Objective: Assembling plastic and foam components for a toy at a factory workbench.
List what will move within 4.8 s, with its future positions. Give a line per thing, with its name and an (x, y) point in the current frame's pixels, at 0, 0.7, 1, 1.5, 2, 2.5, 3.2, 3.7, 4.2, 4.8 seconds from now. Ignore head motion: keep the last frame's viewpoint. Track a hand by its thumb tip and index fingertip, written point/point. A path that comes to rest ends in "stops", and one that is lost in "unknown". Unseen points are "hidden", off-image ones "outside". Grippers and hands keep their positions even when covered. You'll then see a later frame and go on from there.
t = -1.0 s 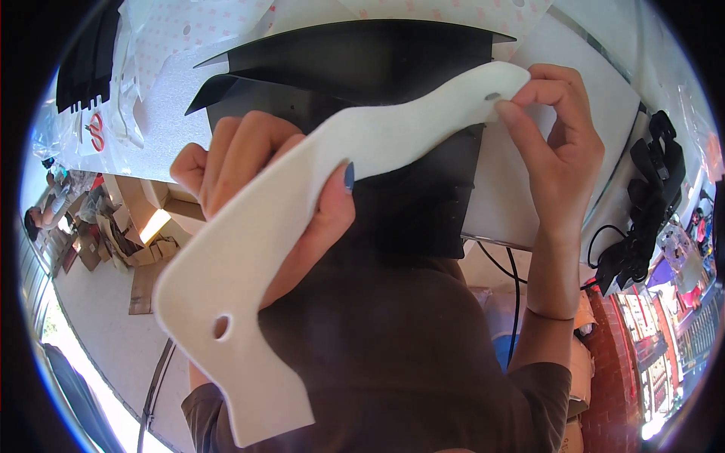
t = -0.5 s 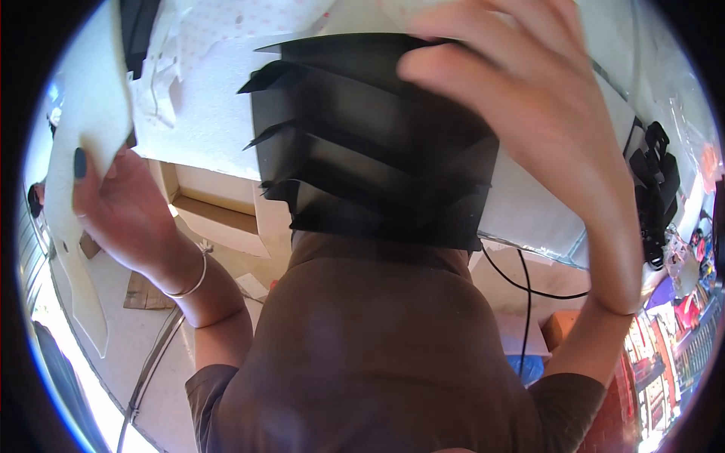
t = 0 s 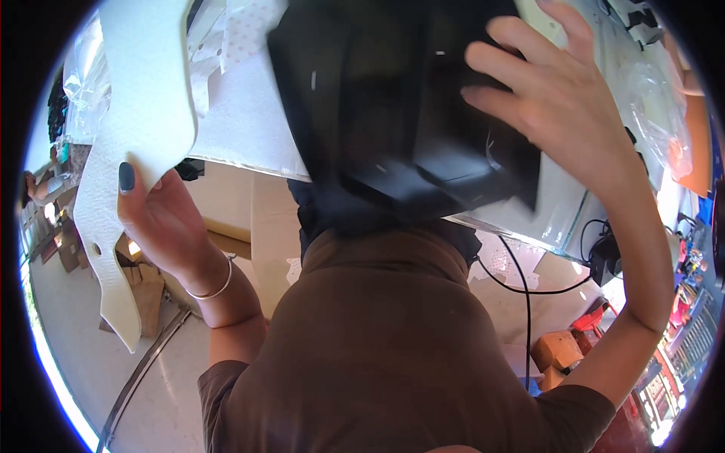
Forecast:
white curved foam strip with two holes: (145, 108) (380, 106) (384, 107) (391, 127) (404, 152) (405, 156) (406, 153) (408, 150) (408, 155) (404, 148)
black finned plastic panel: (402, 108) (431, 173) stops
left hand: (126, 179)/(125, 136) (422, 138)/(420, 117) (431, 131)/(424, 115) (422, 144)/(426, 115) (424, 152)/(424, 132) (436, 155)/(423, 138) (435, 153)/(419, 138) (441, 150)/(417, 134) (433, 148)/(422, 138) (425, 144)/(416, 130)
right hand: (499, 110)/(485, 98) (540, 149)/(543, 150) (524, 132)/(527, 133) (521, 138)/(525, 135) (511, 144)/(521, 142) (509, 148)/(520, 144) (511, 149)/(520, 145) (509, 147)/(521, 143) (507, 120)/(515, 124) (503, 117)/(512, 115)

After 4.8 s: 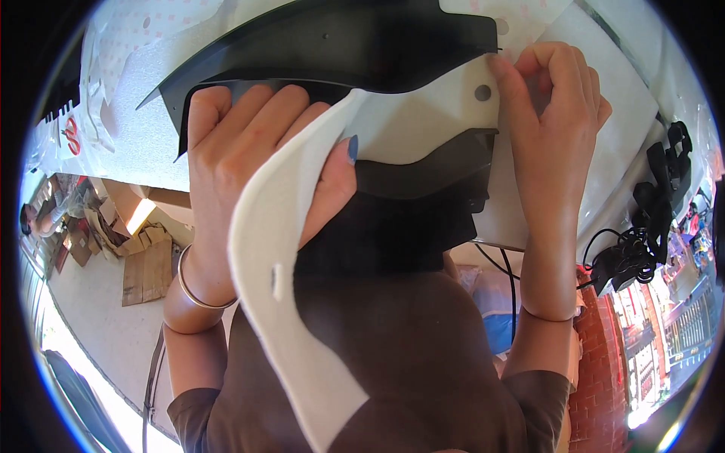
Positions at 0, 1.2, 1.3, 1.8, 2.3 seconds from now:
white curved foam strip with two holes: (304, 161) (361, 159) (358, 154) (278, 136) (263, 118)
left hand: (335, 151)/(320, 127) (339, 165)/(335, 114) (325, 160)/(316, 109) (236, 218)/(221, 193) (172, 192)/(161, 172)
right hand: (497, 72)/(515, 69) (453, 139)/(420, 107) (455, 141)/(422, 106) (451, 152)/(408, 108) (437, 156)/(399, 106)

